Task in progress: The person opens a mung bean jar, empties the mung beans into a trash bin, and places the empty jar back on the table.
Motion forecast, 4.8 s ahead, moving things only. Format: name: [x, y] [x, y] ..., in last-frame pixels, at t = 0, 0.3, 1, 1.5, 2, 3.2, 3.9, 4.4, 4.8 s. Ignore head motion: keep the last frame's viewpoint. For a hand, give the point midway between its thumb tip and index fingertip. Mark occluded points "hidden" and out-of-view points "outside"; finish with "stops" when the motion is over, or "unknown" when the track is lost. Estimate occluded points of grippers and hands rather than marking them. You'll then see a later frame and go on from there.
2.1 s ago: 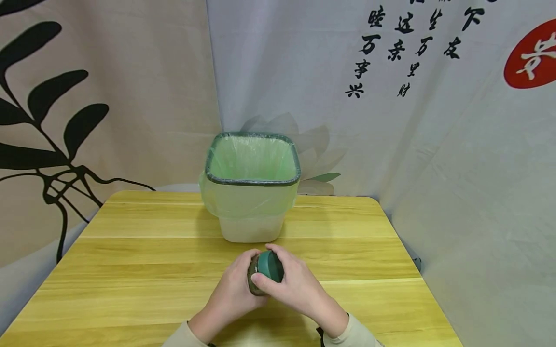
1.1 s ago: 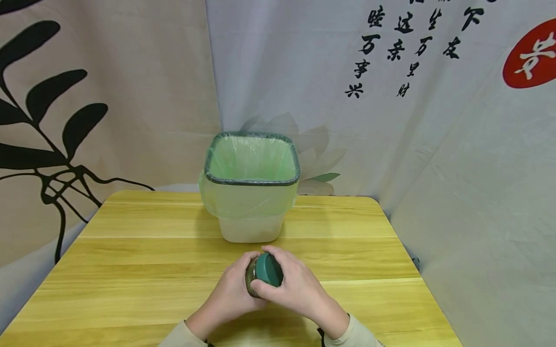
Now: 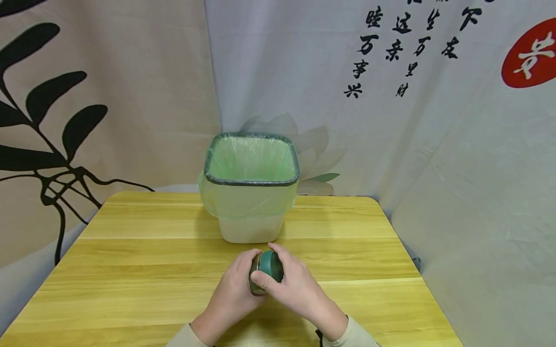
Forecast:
glass mung bean jar: [256, 274] [254, 276] [252, 280] [251, 280] [250, 279] [250, 277] [245, 275] [240, 277] [232, 278]
teal jar lid: [271, 267] [269, 269] [268, 273] [267, 273] [269, 272] [271, 270] [275, 269] [279, 269] [290, 270]
left hand: [258, 271] [260, 274] [262, 279] [262, 280] [262, 279] [258, 275] [250, 274] [244, 275] [237, 275]
right hand: [257, 257] [254, 261] [251, 269] [251, 268] [253, 266] [253, 263] [257, 262] [263, 261] [274, 261]

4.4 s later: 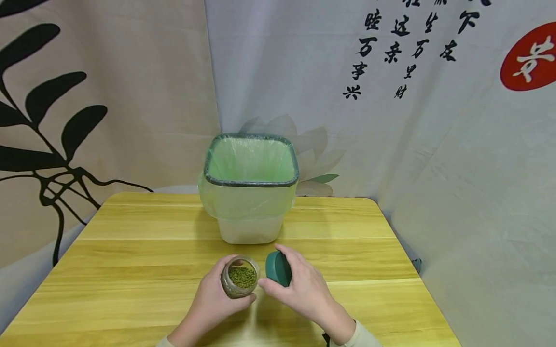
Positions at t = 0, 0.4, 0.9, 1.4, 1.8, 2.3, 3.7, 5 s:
glass mung bean jar: [240, 278] [232, 279] [230, 279] [228, 277] [227, 276] [226, 275] stops
teal jar lid: [279, 269] [289, 270] [304, 269] [312, 264] [318, 262] [325, 258] [338, 254] [345, 256]
left hand: [244, 276] [236, 276] [235, 275] [232, 274] [231, 273] [230, 273] [228, 272] [225, 271]
right hand: [262, 261] [273, 262] [289, 259] [300, 255] [307, 254] [315, 250] [329, 249] [335, 251]

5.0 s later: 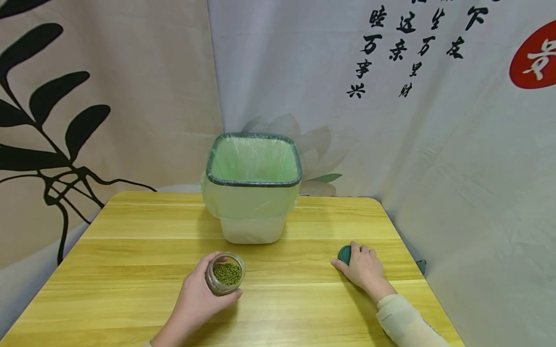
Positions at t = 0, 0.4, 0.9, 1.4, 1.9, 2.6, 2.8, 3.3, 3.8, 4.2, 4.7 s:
glass mung bean jar: [225, 275] [219, 274] [204, 274] [189, 264] [174, 243] [168, 206] [168, 195] [179, 173] [206, 151] [222, 147] [231, 148]
left hand: [228, 271] [222, 272] [207, 271] [191, 263] [175, 243] [171, 207] [171, 197] [180, 175] [204, 153] [219, 150] [228, 152]
right hand: [338, 251] [338, 251] [339, 250] [337, 242] [335, 230] [316, 201] [308, 194] [292, 184] [280, 184] stops

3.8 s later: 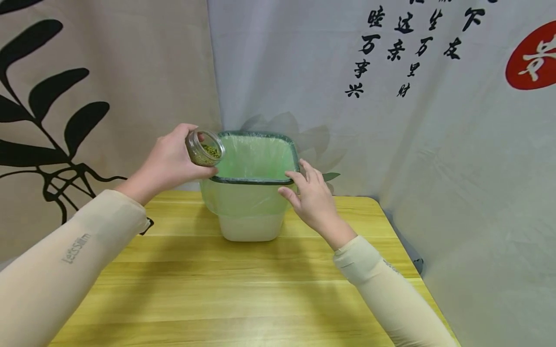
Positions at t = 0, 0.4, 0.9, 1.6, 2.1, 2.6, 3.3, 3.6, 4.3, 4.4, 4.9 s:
glass mung bean jar: [204, 148] [220, 145] [229, 146] [238, 149] stops
left hand: [203, 151] [218, 148] [226, 150] [233, 152] stops

